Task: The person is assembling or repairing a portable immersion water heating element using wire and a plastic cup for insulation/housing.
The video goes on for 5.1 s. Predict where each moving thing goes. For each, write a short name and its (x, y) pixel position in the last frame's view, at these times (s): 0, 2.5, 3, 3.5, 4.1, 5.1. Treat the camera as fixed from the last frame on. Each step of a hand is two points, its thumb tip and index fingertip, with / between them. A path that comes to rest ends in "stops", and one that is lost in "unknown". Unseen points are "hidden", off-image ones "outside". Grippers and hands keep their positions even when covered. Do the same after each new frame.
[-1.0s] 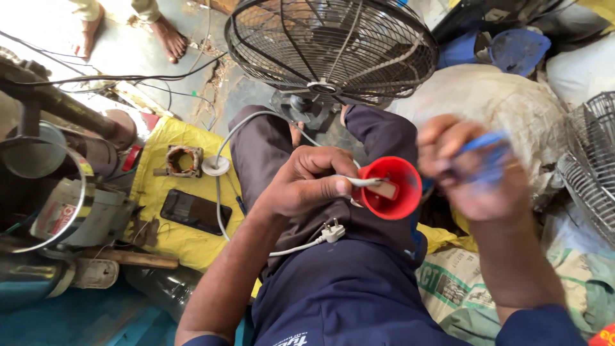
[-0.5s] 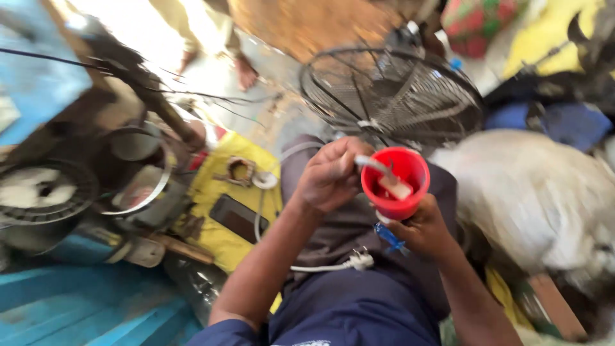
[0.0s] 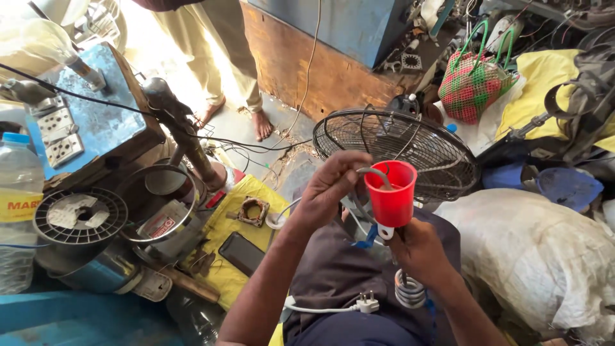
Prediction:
immersion heater with red plastic cup and grey cord: (391, 194) (389, 211) (367, 194) (337, 183) (342, 195) (347, 192)
blue wire cutter: (368, 236) (611, 241) hidden hidden hidden hidden
left hand: (354, 176)/(365, 157) (366, 213)/(367, 203) (354, 173)/(351, 161) (329, 157)/(324, 151) (335, 166)/(334, 170) (348, 186)/(338, 170)
right hand: (385, 230)/(388, 231) outside (385, 207)/(373, 184) (341, 174)/(338, 168) (344, 178)/(341, 177) (352, 179)/(352, 170)

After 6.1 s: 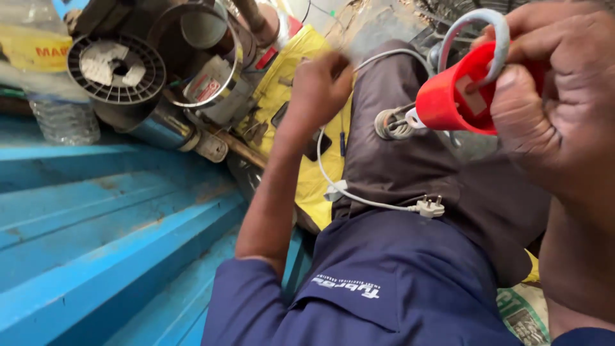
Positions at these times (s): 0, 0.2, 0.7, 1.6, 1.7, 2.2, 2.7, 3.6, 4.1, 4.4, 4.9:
immersion heater with red plastic cup and grey cord: (465, 93) (461, 78) (481, 101) (516, 100) (507, 99) (487, 150) (496, 99) (486, 70) (482, 65) (485, 63) (477, 55)
blue-handled screwdriver: (342, 138) hidden hidden (398, 95) (386, 86) (354, 88) (328, 90) (420, 107) (421, 100) (423, 100) (417, 85)
left hand: (356, 81)/(351, 75) (335, 124)/(334, 117) (305, 94)/(300, 89) (417, 114)/(424, 93) (403, 97)/(400, 81) (475, 86)/(478, 72) (376, 85)/(379, 66) (408, 142)/(441, 109) (410, 137)/(445, 107) (409, 143)/(450, 108) (420, 111)/(428, 89)
right hand: (493, 75)/(502, 64) (521, 38)/(510, 36) (512, 73)/(494, 69) (544, 78)/(534, 67) (536, 82)/(524, 77) (548, 92)/(574, 52) (528, 66)/(533, 47) (537, 19)/(517, 29) (534, 16)/(513, 24) (539, 12)/(516, 24) (534, 5)/(514, 16)

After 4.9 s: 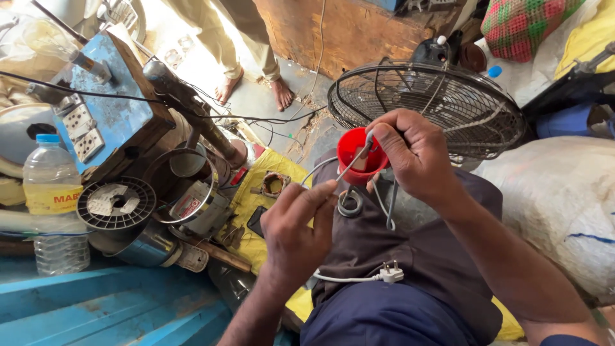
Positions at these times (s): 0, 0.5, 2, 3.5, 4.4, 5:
immersion heater with red plastic cup and grey cord: (362, 156) (361, 154) (367, 147) stops
left hand: (334, 195)/(331, 182) (335, 196)/(327, 182) (342, 194)/(341, 173) (338, 203)/(333, 183) (327, 195)/(323, 184) (338, 197)/(332, 185)
right hand: (378, 127)/(374, 133) (386, 127)/(376, 133) (388, 128)/(381, 133) (391, 131)/(380, 144) (387, 124)/(377, 136) (387, 127)/(375, 139)

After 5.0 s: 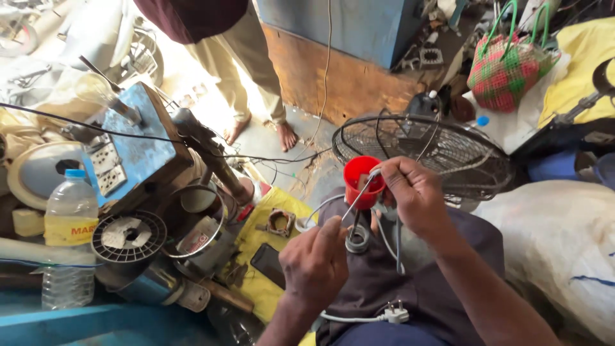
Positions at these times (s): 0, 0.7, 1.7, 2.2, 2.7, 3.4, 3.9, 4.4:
immersion heater with red plastic cup and grey cord: (364, 182) (366, 184) (361, 185) (356, 186) (355, 191) (356, 198) (352, 203) (348, 201)
blue-handled screwdriver: (346, 213) (346, 210) (342, 208) (334, 213) (334, 213) (338, 210) (334, 214) (332, 217)
left hand: (343, 230)/(337, 218) (345, 225)/(339, 208) (328, 221)/(334, 205) (327, 222)/(332, 218) (328, 223)/(328, 212) (321, 226)/(331, 206) (325, 224)/(327, 209) (333, 228)/(327, 220)
right hand: (385, 166)/(374, 176) (387, 168)/(378, 178) (379, 175)/(374, 178) (377, 178)/(371, 181) (379, 185)/(368, 186) (381, 191)/(371, 196) (376, 190)/(367, 195) (373, 193)/(359, 193)

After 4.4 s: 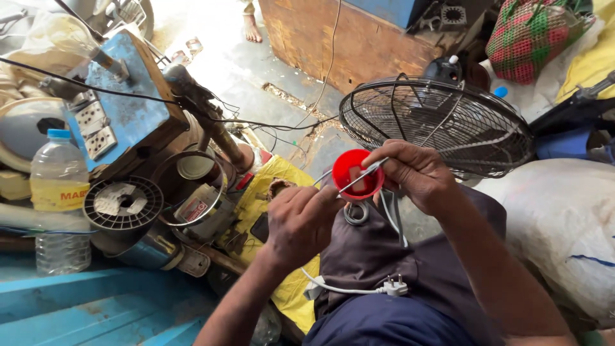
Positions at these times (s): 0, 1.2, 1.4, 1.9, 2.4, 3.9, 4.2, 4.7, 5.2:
immersion heater with red plastic cup and grey cord: (357, 174) (356, 185) (359, 183) (351, 186) (353, 188) (365, 196) (367, 198) (363, 195) (345, 186)
blue-handled screwdriver: (341, 190) (361, 154) (359, 155) (347, 147) (342, 143) (356, 158) (357, 163) (369, 176) (379, 199)
left hand: (340, 202)/(335, 193) (361, 177)/(363, 161) (360, 181)/(364, 151) (351, 176)/(352, 162) (354, 172)/(346, 166) (364, 180)/(355, 162) (366, 181)/(355, 166) (355, 182)/(361, 173) (351, 198)/(355, 179)
right hand: (385, 166)/(369, 166) (369, 180)/(369, 161) (370, 185)/(370, 172) (374, 189)/(362, 177) (374, 185)/(370, 177) (375, 180)/(372, 164) (375, 182)/(377, 170) (372, 181)/(373, 174) (360, 171)/(363, 175)

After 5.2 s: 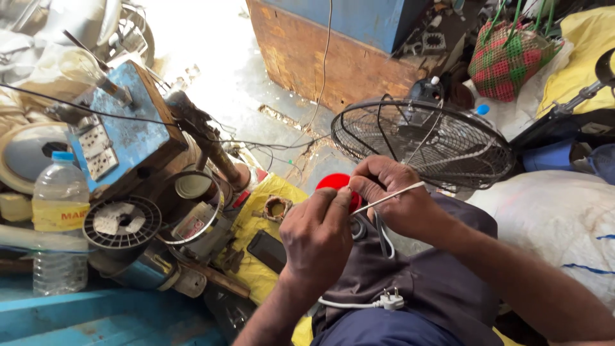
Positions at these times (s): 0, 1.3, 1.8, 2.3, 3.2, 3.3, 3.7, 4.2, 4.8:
immersion heater with red plastic cup and grey cord: (339, 195) (338, 193) (340, 197) (336, 205) (334, 194) (334, 195) (342, 193) (343, 193) (350, 184)
blue-handled screwdriver: (370, 206) (362, 206) (346, 197) (334, 182) (313, 183) (314, 184) (326, 179) (325, 168) (335, 159)
left hand: (344, 205)/(347, 187) (352, 203)/(344, 198) (338, 202)/(334, 182) (324, 195)/(318, 176) (331, 190)/(315, 177) (332, 192)/(315, 178) (334, 188)/(319, 176) (337, 182)/(327, 174) (344, 177)/(334, 167)
right hand: (353, 181)/(356, 185) (354, 205)/(356, 190) (350, 208)/(353, 198) (343, 202)/(338, 196) (346, 192)/(344, 176) (347, 194)/(345, 177) (349, 195)/(349, 181) (357, 190)/(355, 190) (363, 186)/(356, 177)

